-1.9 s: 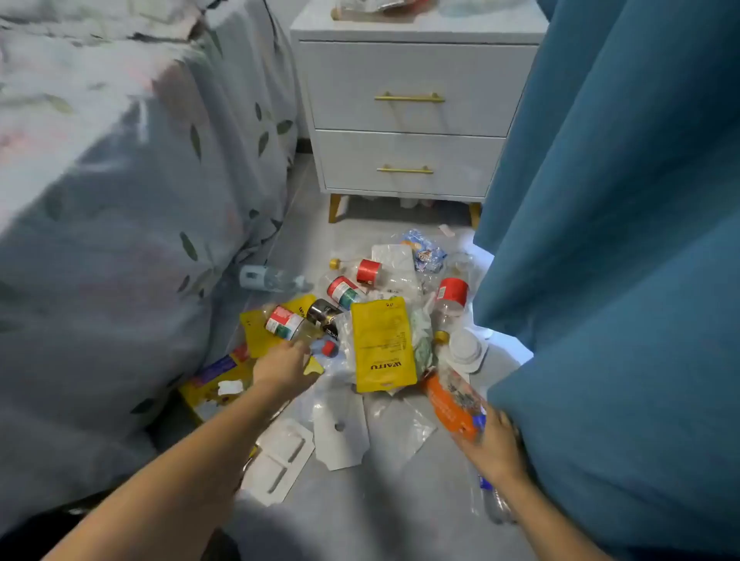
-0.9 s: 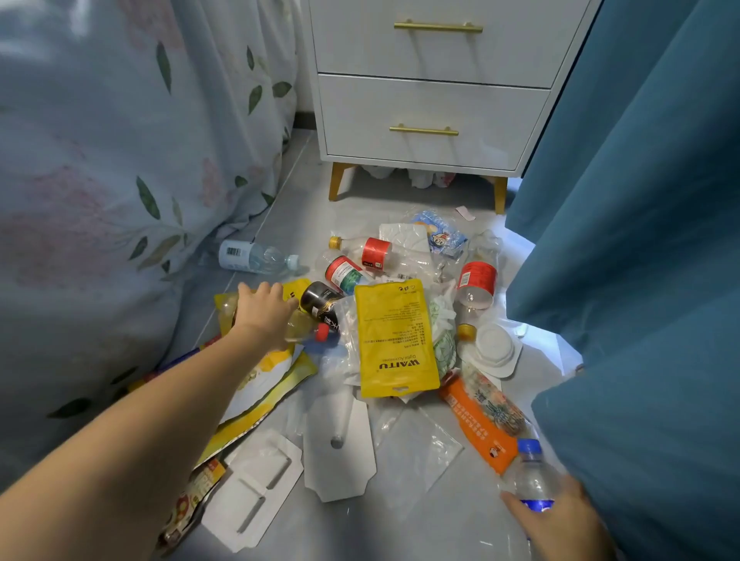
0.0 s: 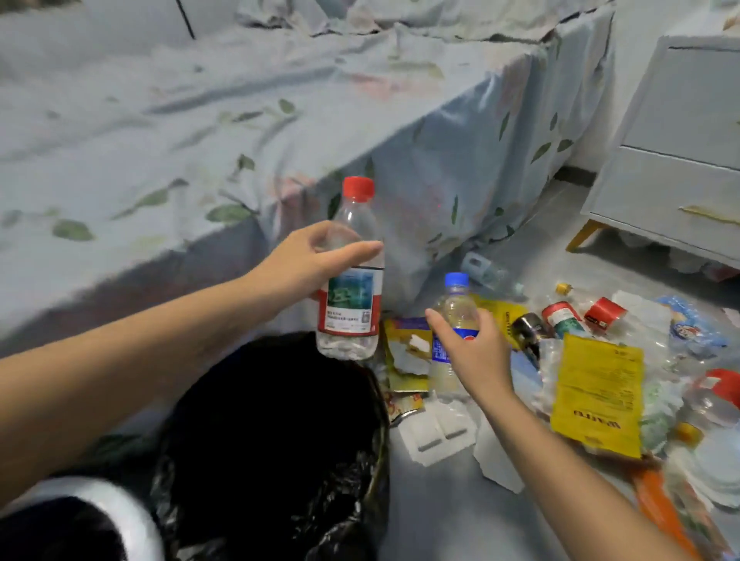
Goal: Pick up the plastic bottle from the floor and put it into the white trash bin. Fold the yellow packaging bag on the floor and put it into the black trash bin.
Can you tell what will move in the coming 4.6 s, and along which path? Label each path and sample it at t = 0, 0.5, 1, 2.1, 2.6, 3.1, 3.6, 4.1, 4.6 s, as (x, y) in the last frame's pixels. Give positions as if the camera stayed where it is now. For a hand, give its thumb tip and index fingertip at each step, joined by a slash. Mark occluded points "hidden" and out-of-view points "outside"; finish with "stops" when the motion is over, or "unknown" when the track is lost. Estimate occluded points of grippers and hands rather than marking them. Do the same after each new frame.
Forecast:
red-capped water bottle: (351, 275) (195, 309) (131, 403) outside (270, 519) stops
blue-capped Pepsi bottle: (456, 338) (251, 340) (53, 474) outside outside outside outside stops
white trash bin with black liner: (69, 538) (69, 538) (69, 538) (69, 538) (69, 538) (69, 538) outside outside (246, 450)
black bag-lined trash bin: (275, 451) (275, 451) (275, 451) (275, 451) (275, 451) (275, 451) (291, 452) (340, 410) (351, 397)
left hand: (381, 247)/(367, 245) (102, 318)/(119, 289) outside outside outside outside outside outside (132, 471)/(128, 438)
right hand: (430, 311)/(450, 313) (227, 302)/(266, 285) (39, 436)/(104, 395) outside outside outside outside/(249, 490) (307, 516)/(343, 490) (412, 410)/(413, 377)

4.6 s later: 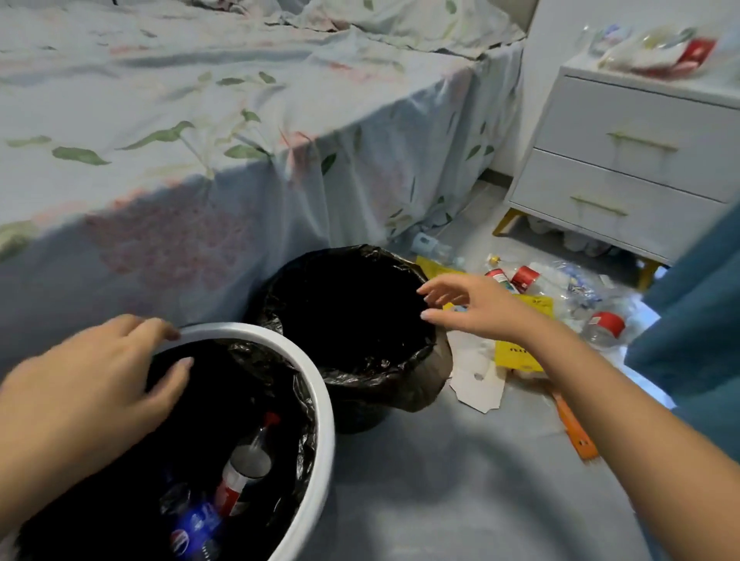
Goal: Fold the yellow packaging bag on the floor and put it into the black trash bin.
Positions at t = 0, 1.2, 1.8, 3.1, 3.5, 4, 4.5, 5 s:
black bag-lined trash bin: (353, 330) (353, 330) (353, 330) (353, 330) (353, 330) (353, 330) (360, 311) (365, 309)
yellow WAITU pouch: (526, 333) (543, 328) (557, 362) (373, 306) (345, 358) stops
left hand: (176, 379)/(166, 352) (540, 327)/(493, 307) (503, 339)/(542, 344) (365, 337)/(350, 344) (349, 338)/(315, 345) (461, 313)/(409, 323) (436, 337)/(414, 342) (438, 339)/(410, 343)
right hand: (422, 316)/(417, 296) (546, 342)/(549, 338) (559, 349)/(543, 337) (377, 307)/(373, 291) (356, 312)/(350, 292) (457, 317)/(458, 308) (413, 335)/(413, 304) (431, 321)/(420, 308)

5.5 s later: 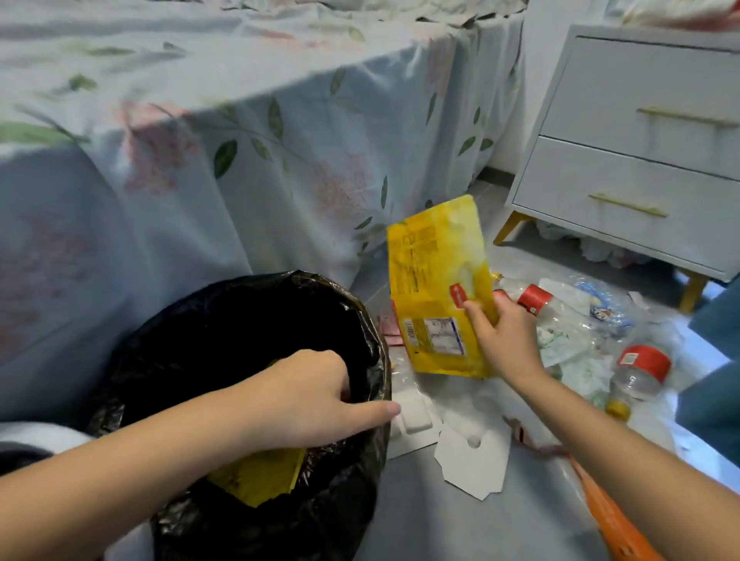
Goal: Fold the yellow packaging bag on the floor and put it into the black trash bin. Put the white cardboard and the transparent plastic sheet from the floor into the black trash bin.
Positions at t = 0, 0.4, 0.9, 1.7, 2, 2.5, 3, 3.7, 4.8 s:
black bag-lined trash bin: (243, 405) (182, 450) (182, 450) (182, 450) (182, 450) (182, 450) (182, 450) (182, 450) (260, 411)
large torn yellow packaging bag: (442, 291) (405, 185) (231, 322) (228, 316) (243, 324) (241, 348) (246, 382) (252, 454) (252, 454)
left hand: (403, 405)/(324, 410) (370, 244)/(316, 113) (280, 344)/(275, 289) (237, 298)/(264, 292) (207, 312)/(215, 276) (232, 326)/(194, 318) (228, 434)/(196, 437) (224, 435)/(174, 448) (371, 484)/(315, 464)
right hand: (467, 301)/(472, 315) (467, 169)/(457, 175) (258, 226)/(249, 229) (271, 320)/(265, 296) (298, 324)/(270, 309) (325, 293)/(294, 276) (263, 354)/(249, 340) (230, 344)/(240, 338) (391, 426)/(392, 390)

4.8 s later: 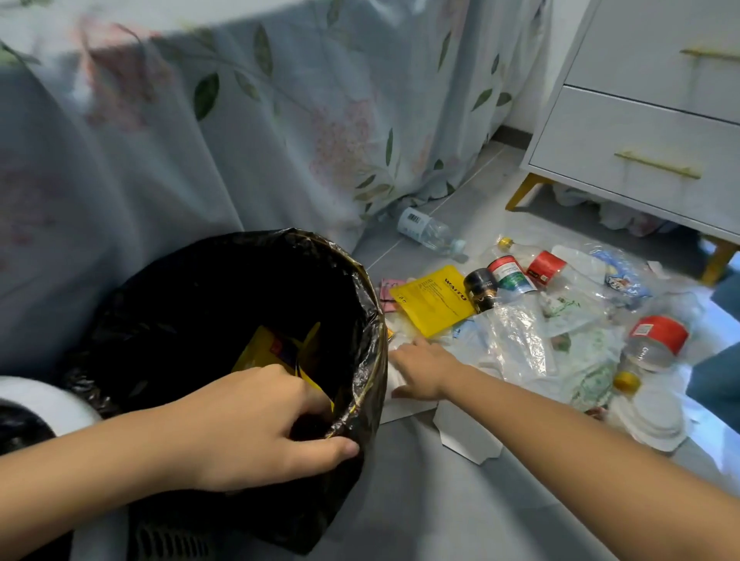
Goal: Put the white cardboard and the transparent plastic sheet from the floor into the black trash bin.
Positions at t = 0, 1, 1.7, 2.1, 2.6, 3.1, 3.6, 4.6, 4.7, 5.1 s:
black bag-lined trash bin: (237, 370) (220, 374) (194, 416) (194, 416) (194, 416) (194, 416) (194, 416) (222, 363) stops
white molded packaging tray: (402, 387) (420, 371) (315, 272) (213, 303) (193, 280) (253, 397) (287, 384) stops
small translucent plastic sheet: hidden hidden (420, 408) (420, 408) (420, 408) (420, 408) (420, 408) (433, 396) (432, 392) (432, 267)
left hand: (358, 448)/(303, 426) (361, 439)/(304, 436) (311, 220)/(307, 196) (256, 296)/(263, 214) (224, 267)/(232, 246) (215, 383)/(205, 385) (278, 431)/(260, 417) (302, 488)/(310, 466) (299, 480)/(323, 433) (300, 468)/(319, 427)
right hand: (388, 391)/(391, 356) (411, 385)/(417, 353) (338, 314)/(357, 237) (263, 326)/(263, 245) (274, 297)/(259, 258) (257, 385)/(268, 343) (326, 222)/(330, 193) (431, 396)/(456, 390) (430, 381)/(451, 383) (447, 271)/(453, 286)

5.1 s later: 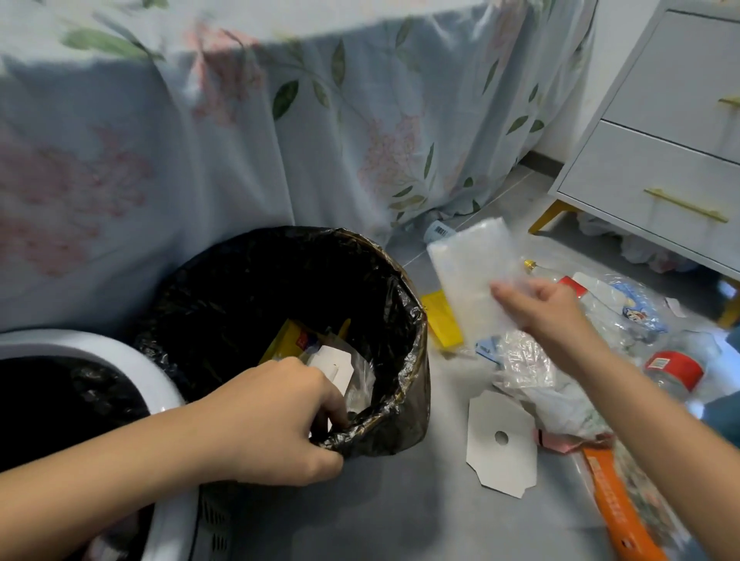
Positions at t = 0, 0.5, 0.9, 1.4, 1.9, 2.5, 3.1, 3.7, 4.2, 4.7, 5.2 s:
black bag-lined trash bin: (289, 341) (282, 350) (280, 353) (282, 357) (283, 355) (280, 354) (280, 357) (279, 357) (284, 359) (289, 354) (287, 351)
small translucent plastic sheet: (480, 278) (296, 318) (302, 378) stops
white cardboard with a round hole: (502, 440) (502, 440) (502, 440) (502, 440) (499, 450) (490, 454) (480, 237) (318, 360) (309, 359) stops
clear plastic zip bag: hidden hidden hidden (428, 485) (428, 485) (428, 485) (428, 485) (428, 485) (428, 485) (439, 477) (484, 389)
left hand: (346, 449)/(359, 415) (341, 446)/(348, 417) (342, 450)/(341, 424) (345, 451)/(347, 426) (347, 453)/(347, 428) (348, 451)/(346, 430) (347, 453)/(344, 434) (345, 448)/(342, 432) (350, 452)/(346, 430) stops
right hand: (487, 284)/(488, 299) (313, 293)/(331, 297) (306, 324)/(315, 303) (496, 434)/(464, 390) (498, 449)/(468, 403) (480, 456)/(480, 426) (498, 208)/(491, 210) (317, 308)/(317, 299) (446, 419)/(462, 390) (425, 446)/(450, 414) (486, 358)/(492, 344)

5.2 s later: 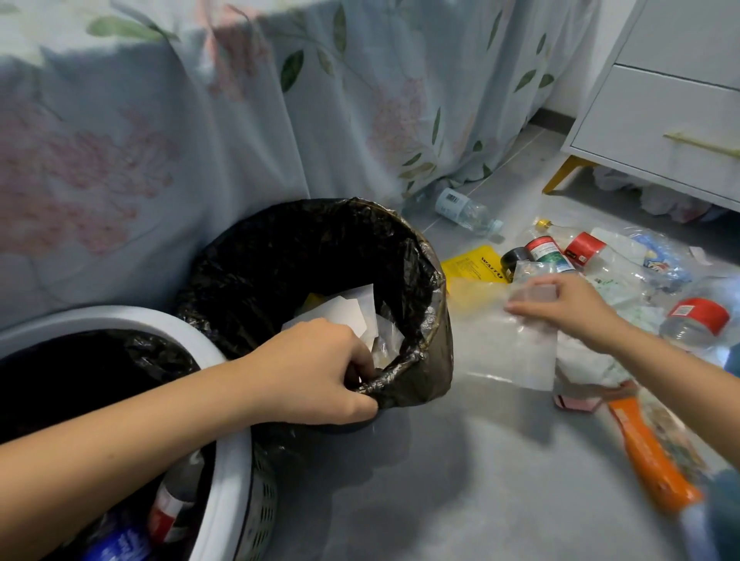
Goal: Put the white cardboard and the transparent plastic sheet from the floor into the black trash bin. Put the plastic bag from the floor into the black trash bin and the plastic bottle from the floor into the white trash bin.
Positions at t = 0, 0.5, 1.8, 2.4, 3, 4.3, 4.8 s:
black bag-lined trash bin: (318, 307) (315, 310) (326, 301) (318, 305) (304, 314) stops
clear plastic zip bag: (504, 333) (355, 161) (343, 310) stops
yellow WAITU pouch: (474, 273) (474, 273) (473, 275) (504, 209) (396, 259) (295, 274) (337, 331)
left hand: (379, 398)/(379, 378) (374, 395)/(371, 384) (378, 391)/(383, 368) (391, 401)/(380, 374) (409, 239)/(401, 225) (312, 343)/(289, 344) (318, 359)/(270, 357)
right hand: (505, 312)/(510, 300) (361, 128)/(372, 115) (442, 306)/(474, 286) (542, 203)/(530, 211) (468, 164)/(431, 171) (334, 266)/(326, 264) (367, 347)/(350, 343)

